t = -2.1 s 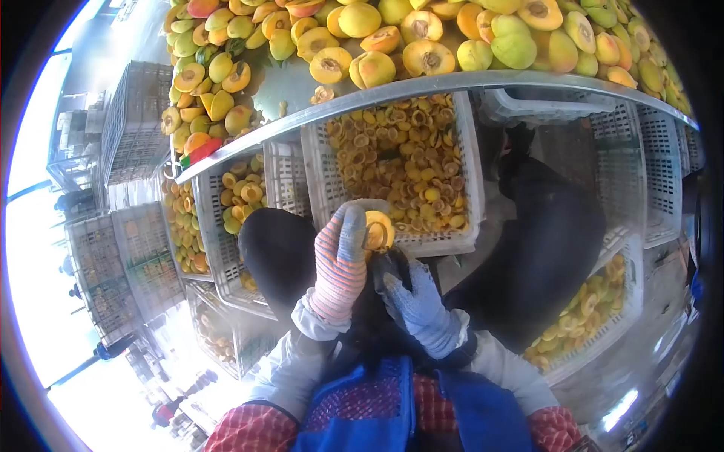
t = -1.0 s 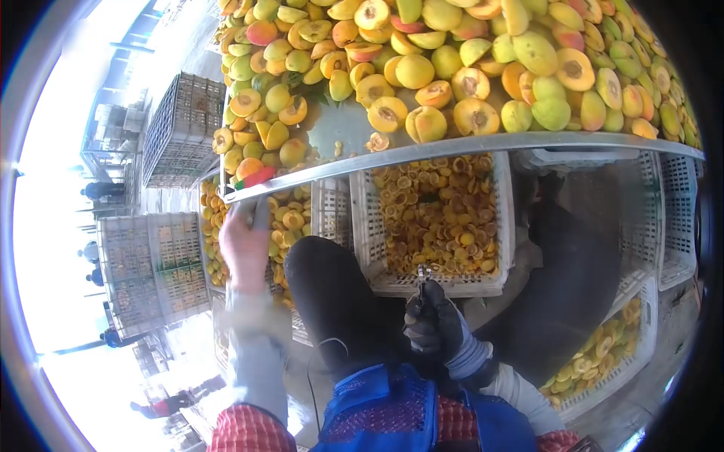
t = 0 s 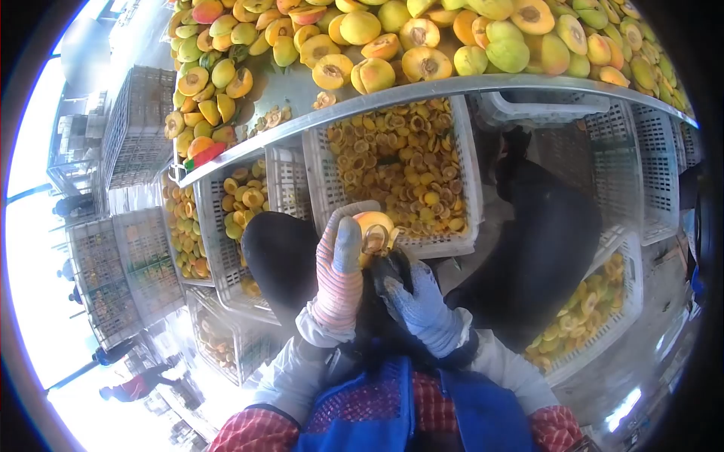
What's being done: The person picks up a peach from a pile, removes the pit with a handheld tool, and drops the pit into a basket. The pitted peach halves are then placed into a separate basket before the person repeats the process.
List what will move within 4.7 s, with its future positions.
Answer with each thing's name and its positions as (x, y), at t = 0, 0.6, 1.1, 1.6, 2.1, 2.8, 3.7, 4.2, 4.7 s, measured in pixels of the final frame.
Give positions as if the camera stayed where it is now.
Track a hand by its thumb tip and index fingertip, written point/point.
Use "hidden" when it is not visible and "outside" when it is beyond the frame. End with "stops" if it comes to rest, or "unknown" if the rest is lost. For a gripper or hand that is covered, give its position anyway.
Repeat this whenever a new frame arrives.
metal pitting tool: (382, 255) (389, 276) (379, 283) (390, 287) (389, 285) (397, 258) (401, 225) (384, 240) (382, 267)
yellow-green peach half: (374, 234) (392, 254) (380, 263) (394, 260) (389, 257) (278, 260) hidden hidden hidden
yellow peach half: (239, 82) (239, 82) (239, 82) (239, 82) (239, 82) (239, 82) (266, 80) (365, 227) (371, 251)
peach pit: hidden hidden hidden hidden hidden hidden hidden (378, 224) (378, 256)
left hand: (341, 217)/(371, 207) (367, 233)/(390, 231) (373, 243)/(389, 242) (372, 240)/(403, 240) (367, 231)/(397, 240) (242, 251)/(266, 242) (279, 81)/(262, 61) (343, 204)/(371, 201) (334, 242)/(369, 221)
right hand: (380, 285)/(379, 250) (388, 303)/(380, 281) (387, 297)/(373, 289) (401, 281)/(400, 320) (401, 274)/(400, 312) (408, 259)/(393, 290) (406, 228)/(391, 255) (397, 262)/(381, 248) (384, 294)/(378, 269)

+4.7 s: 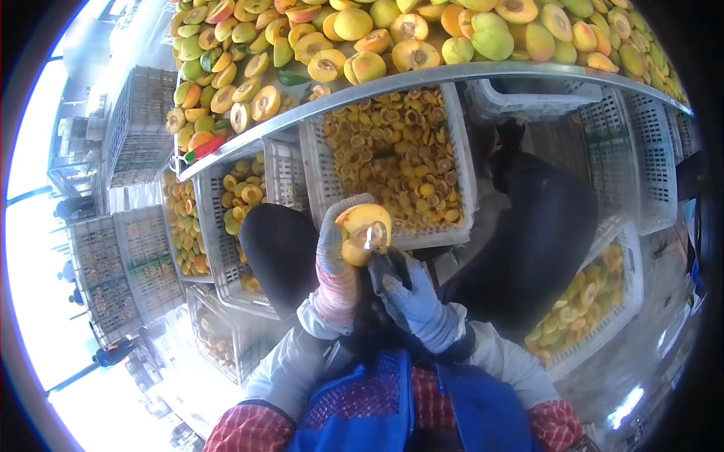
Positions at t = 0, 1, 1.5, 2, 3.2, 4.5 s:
metal pitting tool: (374, 249) (377, 255) (374, 266) (373, 270) (388, 287) (378, 192)
yellow peach half: (364, 233) (372, 233) (366, 249) (370, 255) (353, 252) hidden
orange peach half: (266, 103) (266, 103) (266, 103) (266, 103) (266, 103) (337, 199)
peach pit: (370, 235) (376, 234) (367, 257) (371, 259) (386, 267) hidden
left hand: (326, 219)/(361, 203) (361, 209)/(382, 214) (360, 227)/(376, 225) (368, 229)/(383, 233) (334, 226)/(374, 228) (349, 211)/(340, 177)
right hand: (377, 275)/(371, 251) (384, 275)/(375, 259) (381, 290)/(370, 272) (383, 286)/(371, 292) (389, 273)/(391, 316) (383, 213)/(364, 230)

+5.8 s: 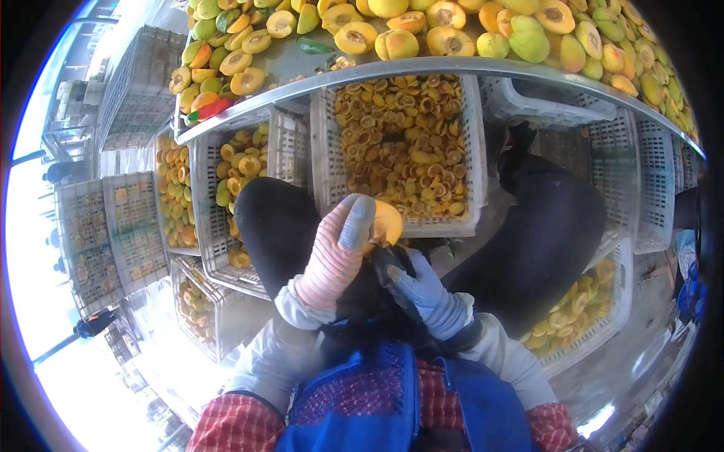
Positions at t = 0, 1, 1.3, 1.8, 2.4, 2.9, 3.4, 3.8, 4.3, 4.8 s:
metal pitting tool: (379, 253) (392, 240) (387, 225) (401, 189) (401, 201) (370, 240) (373, 241) (379, 248) (387, 250) (392, 243)
orange peach half: (382, 225) (320, 231) hidden hidden hidden hidden hidden hidden hidden hidden
yellow peach half: (248, 81) (248, 81) (248, 81) (284, 74) (341, 191) (364, 212) (375, 217) (380, 218) (391, 223) (394, 226)
peach pit: (377, 231) (390, 217) (385, 205) (403, 177) hidden hidden hidden hidden hidden hidden
left hand: (367, 200)/(383, 207) (284, 202)/(323, 205) (210, 181)/(191, 173) (298, 77)/(273, 59) (323, 169)/(338, 165) (334, 196)/(355, 187) (346, 197)/(364, 191) (360, 199)/(374, 195) (384, 197)/(393, 203) (385, 197)/(404, 206)
right hand: (381, 267)/(372, 250) (406, 230)/(399, 270) (396, 219)/(385, 255) (403, 197)/(382, 222) (401, 227)/(389, 221) (367, 264)/(371, 236) (375, 267)/(375, 240) (379, 267)/(377, 242) (386, 267)/(379, 252) (400, 261)/(384, 282)

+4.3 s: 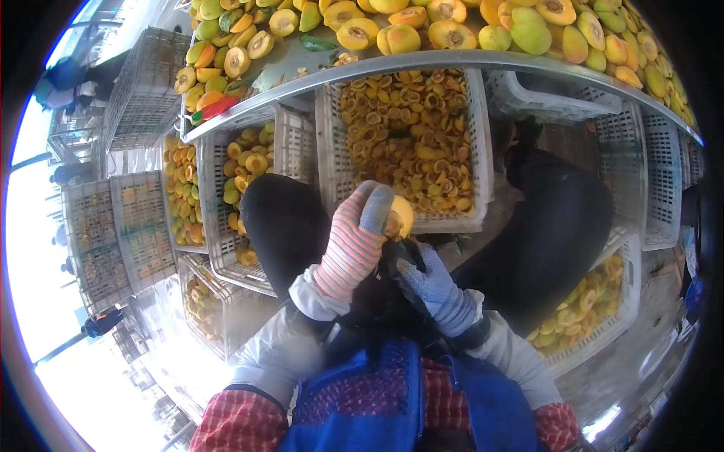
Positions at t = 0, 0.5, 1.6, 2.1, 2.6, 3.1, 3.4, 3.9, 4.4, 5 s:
metal pitting tool: (391, 244) (395, 237) (398, 203) (411, 181) (386, 211) (394, 245) (396, 238) (390, 241) (387, 204) (389, 184)
small yellow peach half: (284, 23) (284, 23) (284, 23) (280, 43) (383, 180) (393, 214) (393, 216) (383, 221) hidden hidden
yellow peach half: (236, 62) (236, 62) (236, 62) (236, 62) (236, 62) (236, 62) (236, 62) (236, 62) (236, 62) (365, 149)
left hand: (386, 191)/(396, 197) (387, 190)/(407, 199) (227, 127)/(221, 123) (295, 52)/(284, 34) (366, 164)/(382, 163) (381, 187)/(398, 196) (385, 190)/(397, 199) (359, 188)/(389, 199) (229, 103)/(214, 96) (368, 145)/(353, 118)
right hand: (390, 262)/(383, 246) (403, 255)/(388, 276) (408, 209)/(393, 236) (414, 193)/(387, 212) (379, 237)/(383, 216) (391, 263)/(381, 247) (398, 246)/(391, 286) (401, 231)/(397, 274) (399, 209)/(387, 239) (402, 206)/(386, 197)

